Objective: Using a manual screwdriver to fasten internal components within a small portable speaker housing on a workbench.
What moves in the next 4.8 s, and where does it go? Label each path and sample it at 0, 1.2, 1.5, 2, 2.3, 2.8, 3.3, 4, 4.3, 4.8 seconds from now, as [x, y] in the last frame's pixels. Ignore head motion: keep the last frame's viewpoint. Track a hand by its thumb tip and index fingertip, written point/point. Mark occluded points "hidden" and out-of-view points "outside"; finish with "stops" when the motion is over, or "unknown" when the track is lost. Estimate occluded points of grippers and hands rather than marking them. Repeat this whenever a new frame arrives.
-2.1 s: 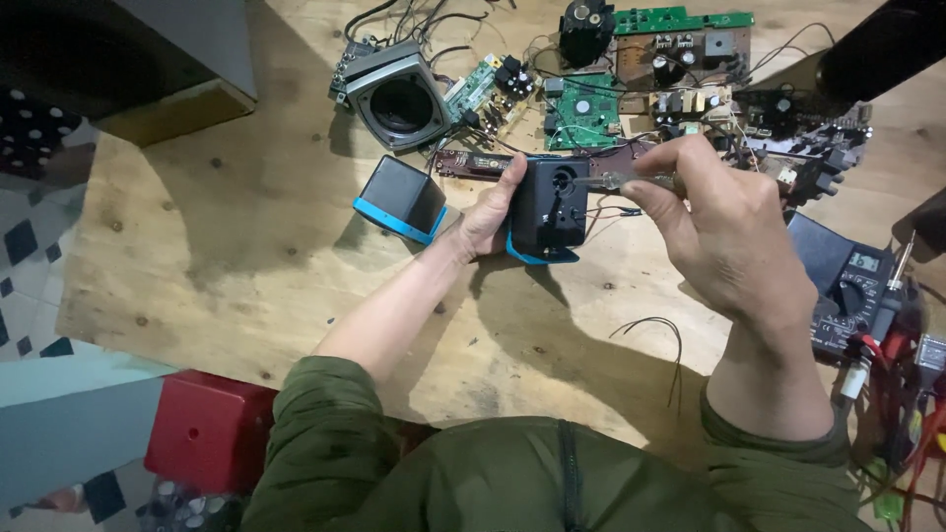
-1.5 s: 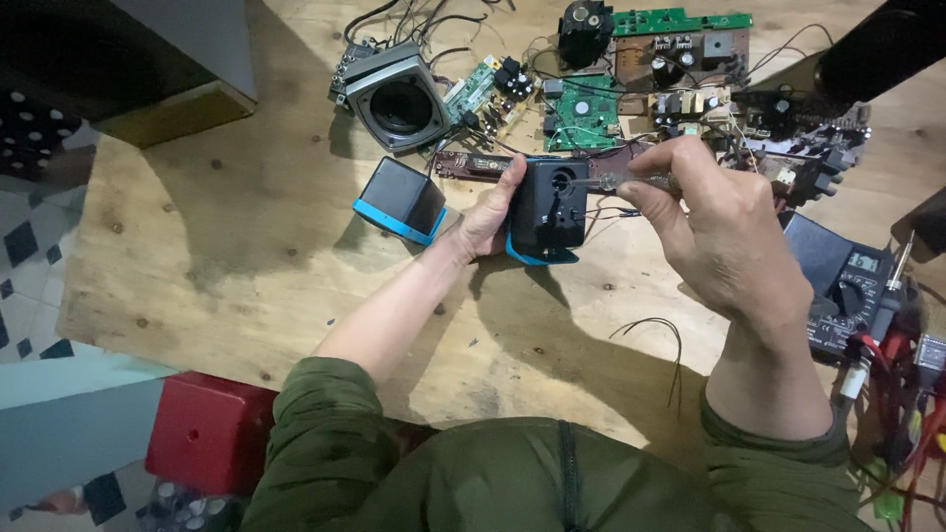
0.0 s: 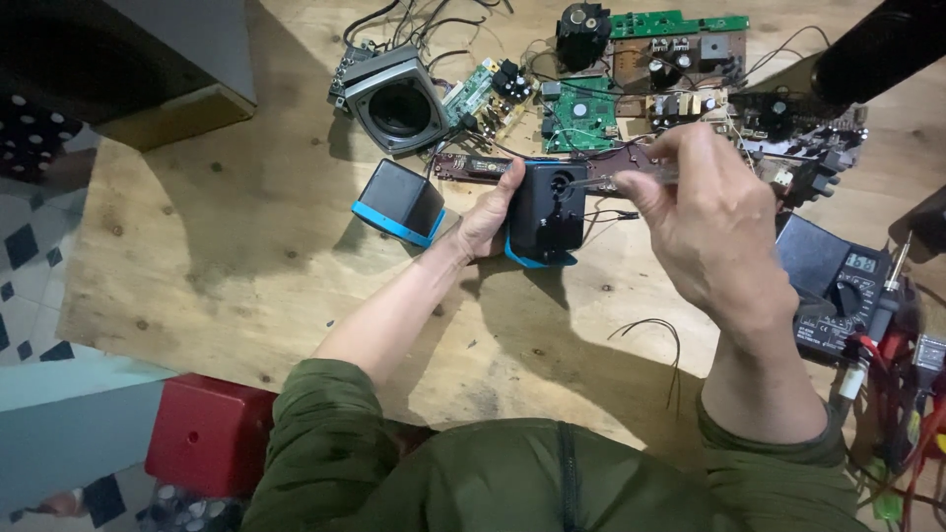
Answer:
right hand: [623, 182]/[660, 153] [631, 174]/[637, 171] [626, 181]/[633, 177] [641, 167]/[643, 168] [638, 169]/[646, 158] [654, 183]/[654, 162] [644, 187]/[642, 179] [642, 198]/[638, 195] stops

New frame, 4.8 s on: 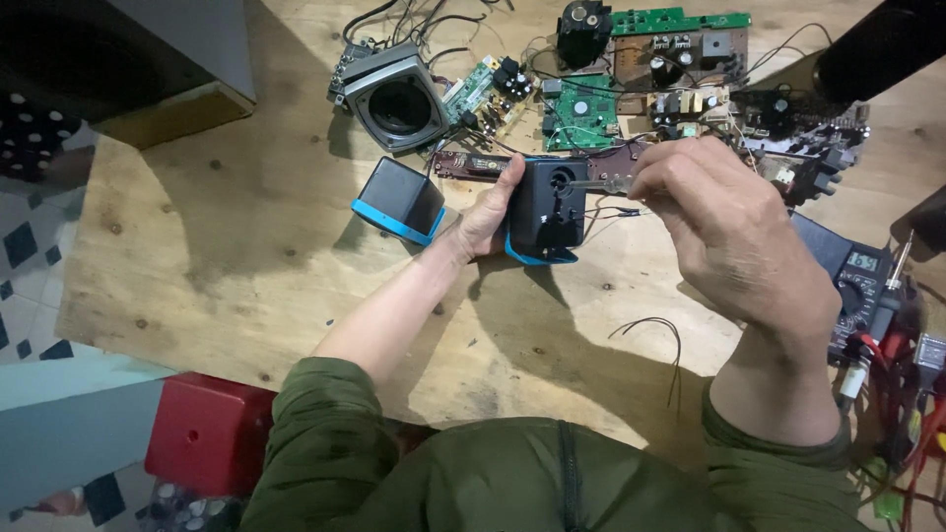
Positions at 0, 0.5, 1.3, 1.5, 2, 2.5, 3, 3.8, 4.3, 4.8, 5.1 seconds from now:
right hand: [648, 194]/[639, 193] [647, 194]/[639, 192] [647, 194]/[640, 191] [644, 194]/[640, 190] [642, 195]/[638, 191] [626, 205]/[636, 184] [636, 193]/[648, 167] [630, 192]/[641, 173] [631, 181]/[646, 170] [630, 194]/[635, 180] [641, 205]/[641, 185]

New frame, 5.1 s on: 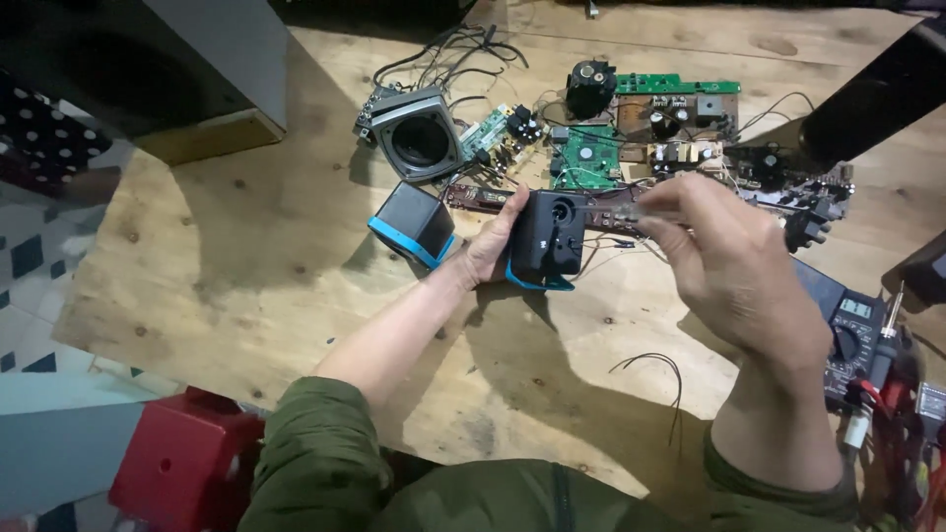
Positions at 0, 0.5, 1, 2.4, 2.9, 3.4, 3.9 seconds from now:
clear-handled screwdriver: [633, 213] [614, 217] [614, 219] [614, 211] [615, 208] [604, 218] [618, 210]
right hand: [642, 227]/[641, 209] [626, 229]/[626, 217] [626, 229]/[626, 211] [623, 215]/[639, 194] [622, 215]/[639, 198] [617, 230]/[620, 221] [629, 196]/[658, 202]

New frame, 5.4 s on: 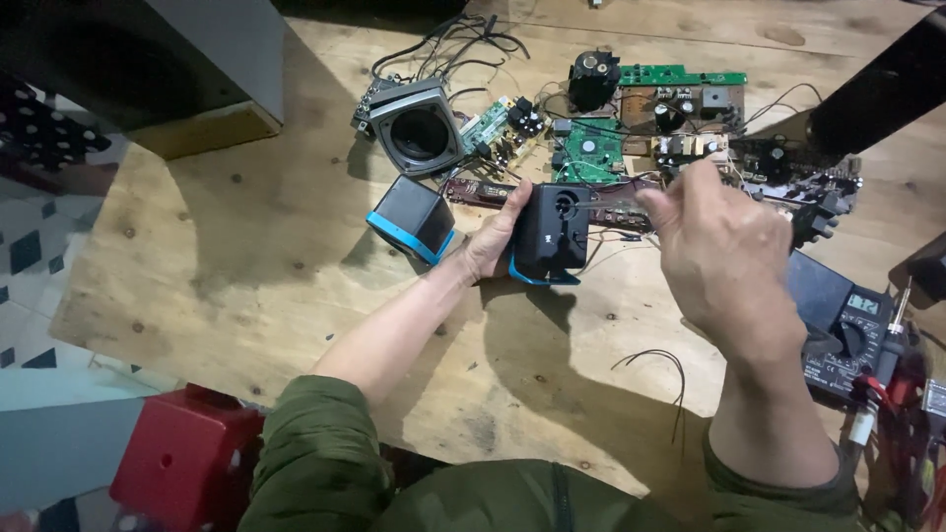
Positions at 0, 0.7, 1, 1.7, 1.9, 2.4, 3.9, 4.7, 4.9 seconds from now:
clear-handled screwdriver: [622, 201] [650, 204] [632, 211] [627, 209] [626, 209] [624, 207] [618, 206] stops
right hand: [644, 189]/[679, 211] [662, 216]/[662, 195] [646, 223]/[650, 204] [639, 217]/[644, 200] [640, 216]/[646, 198] [633, 212]/[645, 196] [620, 214]/[660, 206] [625, 211]/[631, 193] [617, 206]/[645, 196]

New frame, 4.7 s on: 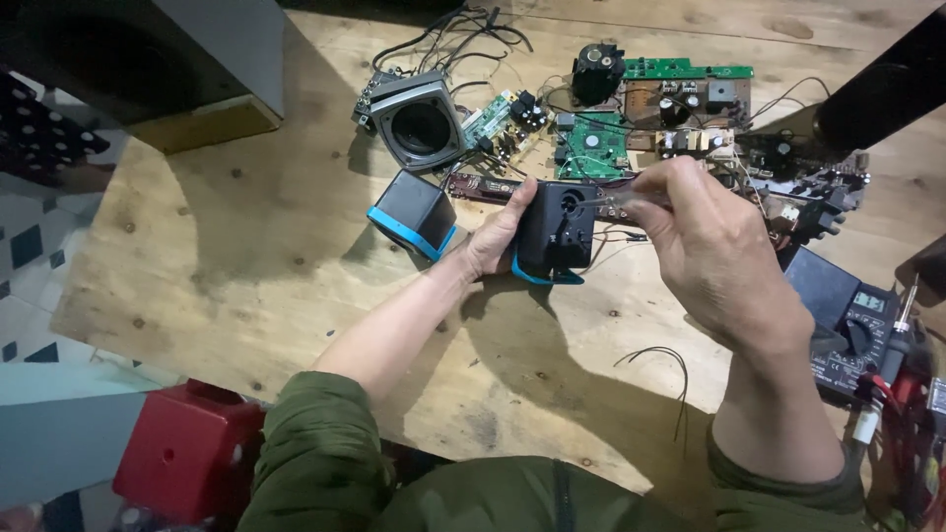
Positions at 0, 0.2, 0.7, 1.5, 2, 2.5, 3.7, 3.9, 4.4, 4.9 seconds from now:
right hand: [632, 208]/[638, 189] [623, 202]/[652, 192] [645, 201]/[652, 188] [643, 211]/[643, 202] [637, 217]/[646, 202] [636, 218]/[642, 200] [651, 202]/[661, 190] [646, 203]/[657, 188] [642, 200]/[655, 188] [635, 200]/[649, 186]

